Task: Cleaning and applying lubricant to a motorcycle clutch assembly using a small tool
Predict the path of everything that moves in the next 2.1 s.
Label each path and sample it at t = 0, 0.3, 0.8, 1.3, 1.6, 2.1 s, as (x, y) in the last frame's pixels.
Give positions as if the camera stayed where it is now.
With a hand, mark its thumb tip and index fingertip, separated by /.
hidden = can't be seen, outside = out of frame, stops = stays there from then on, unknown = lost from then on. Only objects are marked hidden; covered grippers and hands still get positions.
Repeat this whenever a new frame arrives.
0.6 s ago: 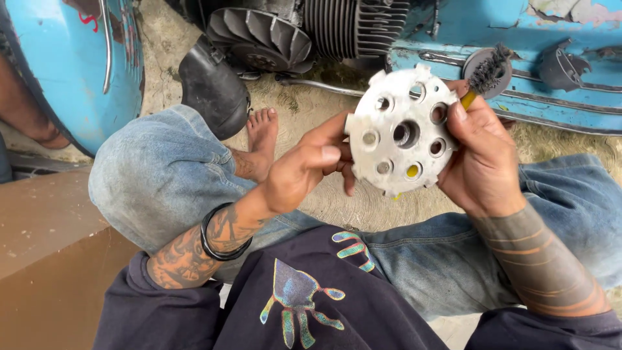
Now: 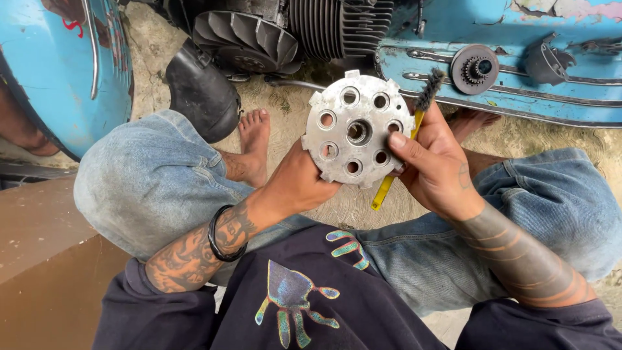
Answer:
round silver clutch plate with holes: (359, 130) (332, 133) (328, 135) (328, 141) (334, 148) (334, 141)
small yellow-handled brush: (409, 139) (397, 126) (406, 127) (385, 132) (387, 120) (397, 111)
left hand: (351, 167)/(358, 142) (341, 169)/(348, 141) (334, 166)/(349, 137) (343, 161)/(351, 144) (341, 171)/(341, 157) (349, 185)/(348, 170)
right hand: (391, 140)/(394, 91) (388, 137)/(397, 115) (357, 139)/(376, 134) (335, 152)/(353, 144) (336, 138)/(356, 133) (349, 114)/(368, 112)

